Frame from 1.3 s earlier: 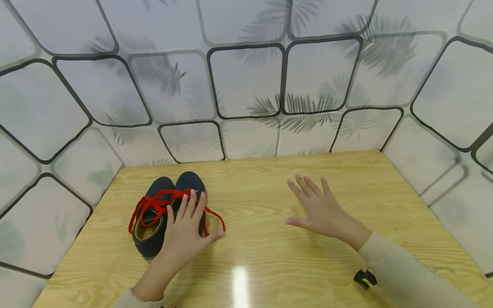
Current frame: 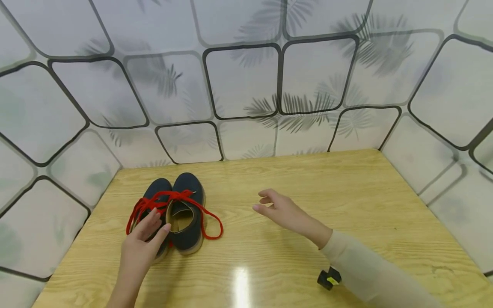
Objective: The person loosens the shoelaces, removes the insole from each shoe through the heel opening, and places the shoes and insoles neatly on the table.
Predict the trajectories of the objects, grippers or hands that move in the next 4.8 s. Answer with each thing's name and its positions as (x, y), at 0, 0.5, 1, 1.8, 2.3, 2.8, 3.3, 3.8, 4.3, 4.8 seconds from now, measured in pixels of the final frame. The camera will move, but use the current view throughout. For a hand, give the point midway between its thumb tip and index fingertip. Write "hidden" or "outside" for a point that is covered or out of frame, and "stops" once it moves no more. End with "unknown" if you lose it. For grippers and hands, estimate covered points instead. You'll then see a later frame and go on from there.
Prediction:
navy shoe with red laces: (186, 212) (186, 212) (186, 212) (188, 205) (189, 203) (197, 203) (209, 202) (219, 203) (228, 202) (238, 204)
red shoelace: (185, 198) (185, 198) (185, 198) (187, 192) (187, 191) (195, 191) (207, 190) (219, 189) (231, 188) (241, 190)
left hand: (165, 215) (163, 223) (168, 225) (179, 219) (183, 219) (190, 220) (201, 219) (214, 217) (224, 215) (235, 217)
right hand: (255, 199) (239, 205) (219, 211) (205, 208) (205, 207) (214, 207) (225, 208) (237, 208) (247, 209) (257, 211)

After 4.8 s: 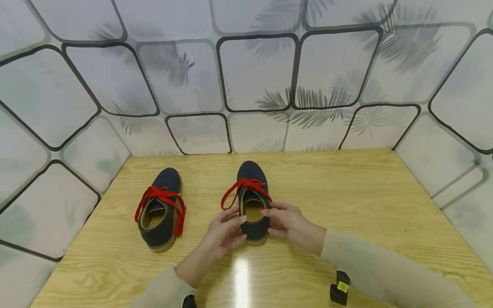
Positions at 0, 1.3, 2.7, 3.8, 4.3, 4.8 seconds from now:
navy shoe with red laces: (253, 202) (275, 214) stops
red shoelace: (250, 185) (271, 196) (274, 198) stops
left hand: (242, 212) (264, 226) stops
right hand: (265, 207) (290, 223) (295, 224) (304, 212) (303, 195) (290, 187)

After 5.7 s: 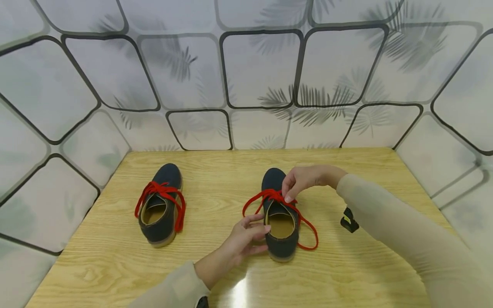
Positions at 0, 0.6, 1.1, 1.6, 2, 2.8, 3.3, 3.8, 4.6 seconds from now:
red shoelace: (277, 196) (278, 196) (282, 195) (283, 195) (284, 196) (284, 195) (285, 195) (287, 196) (289, 195)
right hand: (287, 199) (290, 199) (300, 194) (300, 194) (296, 195) (302, 196) (307, 188) (320, 185) (339, 168)

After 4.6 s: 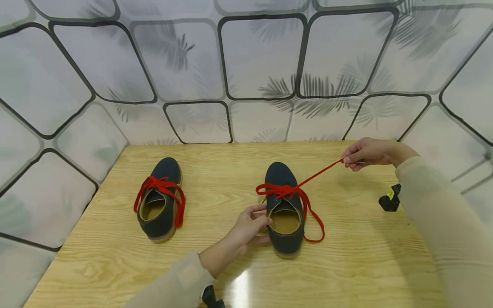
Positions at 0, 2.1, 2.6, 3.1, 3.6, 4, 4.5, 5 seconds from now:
red shoelace: (291, 190) hidden hidden hidden (304, 195) (302, 195) stops

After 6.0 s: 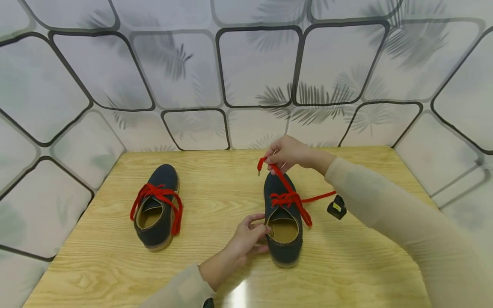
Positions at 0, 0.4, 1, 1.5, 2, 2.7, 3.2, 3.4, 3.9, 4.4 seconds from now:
red shoelace: (292, 195) (289, 191) (276, 191) (286, 191) (293, 192) (296, 193) (294, 195) (294, 195) (294, 195) (287, 197)
right hand: (266, 161) (255, 140) (261, 91) (317, 121) (327, 157) (330, 172) (322, 178) (319, 179) (308, 197) (298, 206)

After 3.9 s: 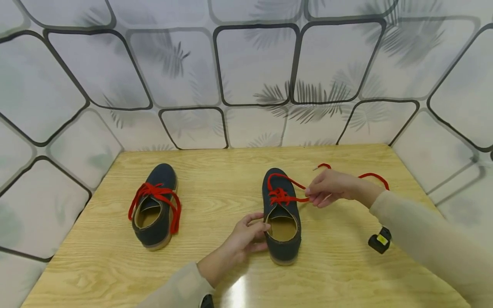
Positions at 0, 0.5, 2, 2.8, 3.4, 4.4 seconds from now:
red shoelace: (291, 193) (285, 195) (283, 193) (282, 191) (287, 185) (300, 167)
right hand: (306, 195) (296, 204) (286, 197) (285, 189) (292, 159) (317, 114)

